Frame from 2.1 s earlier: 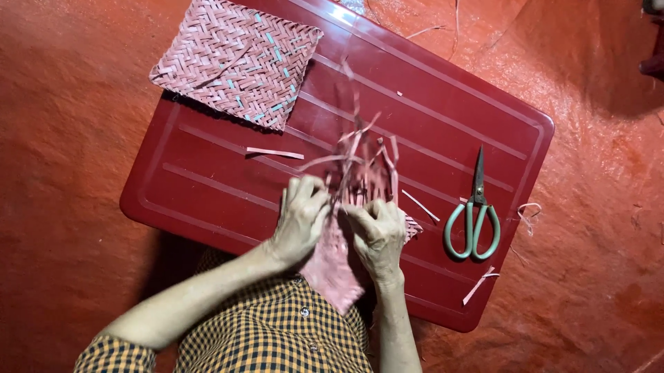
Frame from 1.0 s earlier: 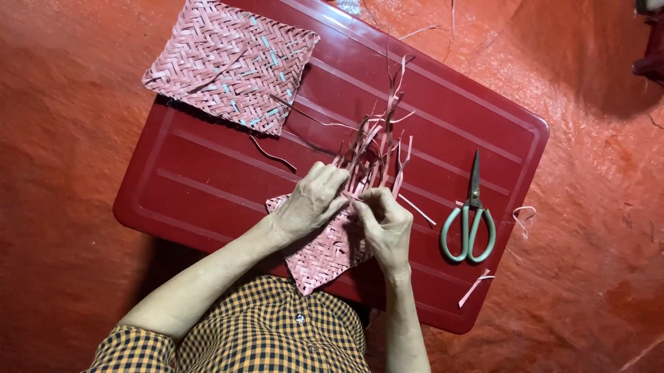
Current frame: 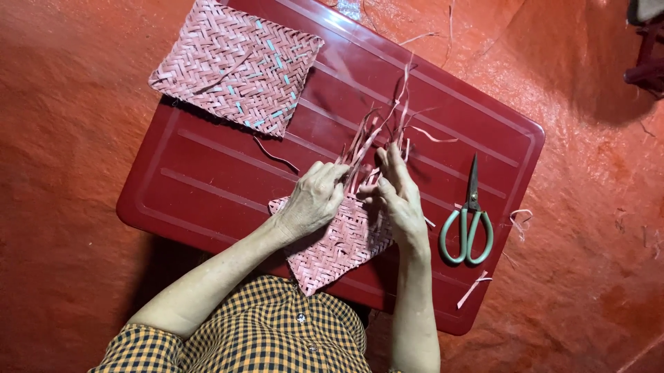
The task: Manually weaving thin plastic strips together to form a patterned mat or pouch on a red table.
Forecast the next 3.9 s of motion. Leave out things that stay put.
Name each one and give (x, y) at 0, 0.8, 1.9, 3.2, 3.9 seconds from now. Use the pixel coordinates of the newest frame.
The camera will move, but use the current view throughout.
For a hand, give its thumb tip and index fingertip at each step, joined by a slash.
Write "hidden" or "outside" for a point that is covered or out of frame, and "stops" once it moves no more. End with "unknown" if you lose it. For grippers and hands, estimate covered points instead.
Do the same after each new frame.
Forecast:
left hand: (339, 185)/(348, 173) (333, 186)/(340, 174) (335, 187)/(343, 186) (340, 190)/(342, 183) (340, 181)/(342, 175)
right hand: (380, 178)/(392, 145) (349, 194)/(351, 170) (358, 189)/(359, 188) (385, 184)/(384, 175) (356, 187)/(361, 173)

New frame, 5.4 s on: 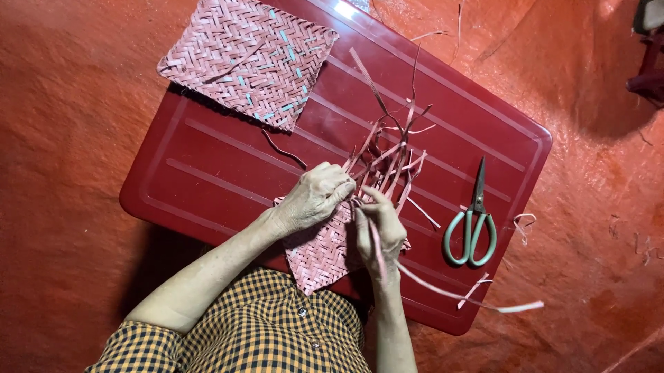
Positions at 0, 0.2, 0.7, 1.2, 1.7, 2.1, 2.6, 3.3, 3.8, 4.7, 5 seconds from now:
unfinished pink woven mat with loose strips: (333, 234) (334, 235) (333, 235) (334, 238) (336, 241) (336, 244) (339, 248) stops
left hand: (352, 185)/(346, 194) (351, 182)/(344, 193) (355, 193)/(355, 189) (348, 199)/(350, 189) (337, 201)/(351, 187) (342, 209)/(355, 194) (355, 210)/(369, 206) (364, 220)/(364, 217) (364, 211)/(369, 206) (357, 214)/(366, 212) (342, 211)/(366, 199)
right hand: (359, 208)/(363, 211) (359, 200)/(367, 203) (355, 215)/(356, 206) (353, 220)/(352, 216) (362, 207)/(363, 204) (362, 215)/(359, 214) (404, 224)/(399, 214) (374, 205)/(382, 194) (384, 208)/(387, 204) (374, 216)/(384, 201) (377, 219)/(396, 196)

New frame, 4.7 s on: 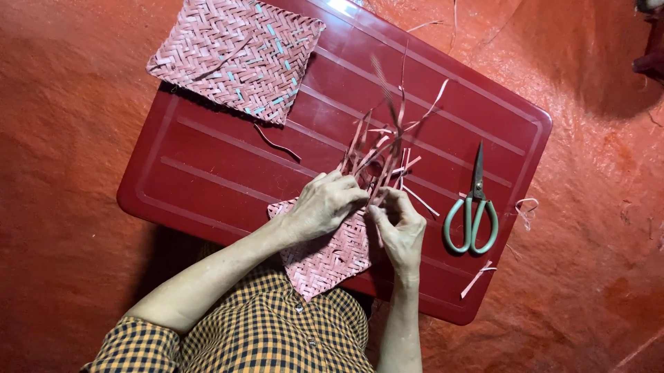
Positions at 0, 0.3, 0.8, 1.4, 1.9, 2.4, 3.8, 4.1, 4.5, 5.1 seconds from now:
left hand: (352, 204)/(360, 202) (337, 202)/(360, 189) (342, 203)/(355, 207) (349, 207)/(354, 208) (347, 204)/(365, 199) (333, 233)/(352, 219) (334, 195)/(334, 192) (328, 200)/(333, 195) (332, 202)/(336, 182) (336, 217)/(336, 217)
right hand: (368, 206)/(378, 189) (372, 208)/(390, 183) (386, 205)/(389, 200) (382, 203)/(389, 189) (397, 213)/(404, 198) (364, 213)/(361, 202) (355, 219)/(352, 217) (350, 221)/(350, 216) (349, 225)/(348, 219) (352, 225)/(352, 225)

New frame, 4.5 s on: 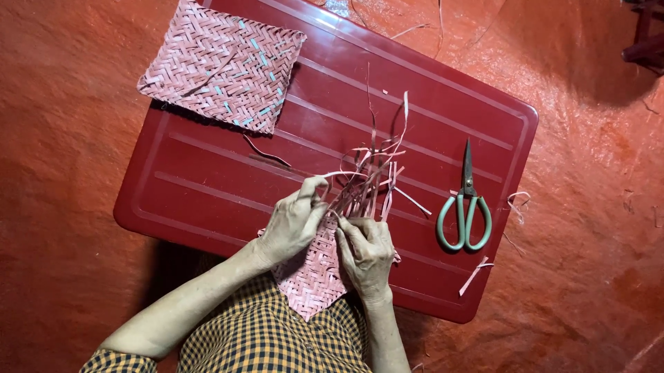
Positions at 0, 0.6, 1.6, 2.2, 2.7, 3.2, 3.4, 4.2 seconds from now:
left hand: (323, 207)/(325, 187) (328, 222)/(328, 221) (335, 212)/(327, 178) (332, 217)/(331, 215) (334, 217)/(333, 216) (333, 219)/(330, 216) (333, 218)/(330, 218) (344, 218)/(347, 219)
right hand: (341, 228)/(339, 223) (344, 228)/(344, 228) (350, 218)/(349, 215) (347, 216)/(348, 211) (346, 214)/(349, 218) (332, 233)/(344, 218) (330, 232)/(343, 219) (376, 241)/(390, 231)

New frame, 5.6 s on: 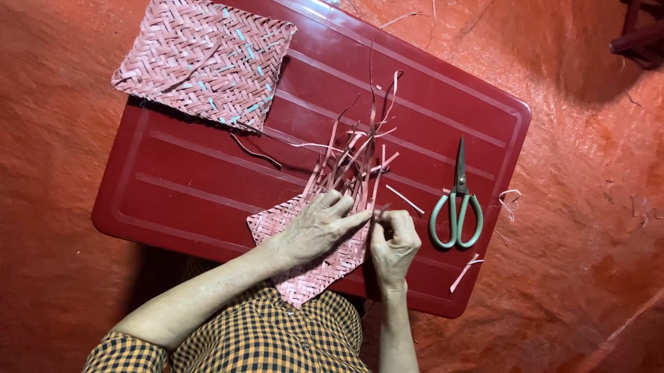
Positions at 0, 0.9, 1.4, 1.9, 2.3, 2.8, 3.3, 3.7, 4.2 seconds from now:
left hand: (355, 226)/(368, 213) (359, 215)/(350, 219) (359, 214)/(351, 219) (342, 213)/(350, 196) (345, 204)/(347, 183) (352, 213)/(354, 184) (348, 214)/(363, 205) (350, 215)/(375, 189) (348, 225)/(362, 207)
right hand: (378, 220)/(378, 219) (388, 232)/(378, 214) (380, 232)/(369, 216) (378, 229)/(373, 223) (366, 215)/(374, 197) (362, 210)/(364, 203) (367, 208)/(367, 200) (363, 219)/(363, 217) (365, 220)/(362, 218)

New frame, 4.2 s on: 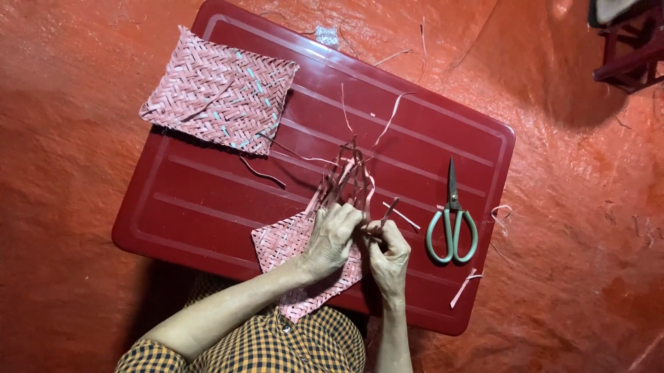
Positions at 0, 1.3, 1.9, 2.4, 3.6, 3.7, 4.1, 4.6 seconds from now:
left hand: (349, 241)/(362, 222) (365, 237)/(368, 234) (357, 226)/(359, 223) (356, 233)/(351, 235) (357, 234)/(351, 233) (354, 233)/(362, 222) (334, 230)/(345, 219) (331, 234)/(353, 217)
right hand: (365, 233)/(362, 230) (377, 235)/(378, 230) (369, 241)/(372, 237) (369, 239)/(375, 238) (402, 225)/(395, 220) (374, 232)/(368, 224) (357, 229)/(353, 225) (363, 228)/(362, 230)

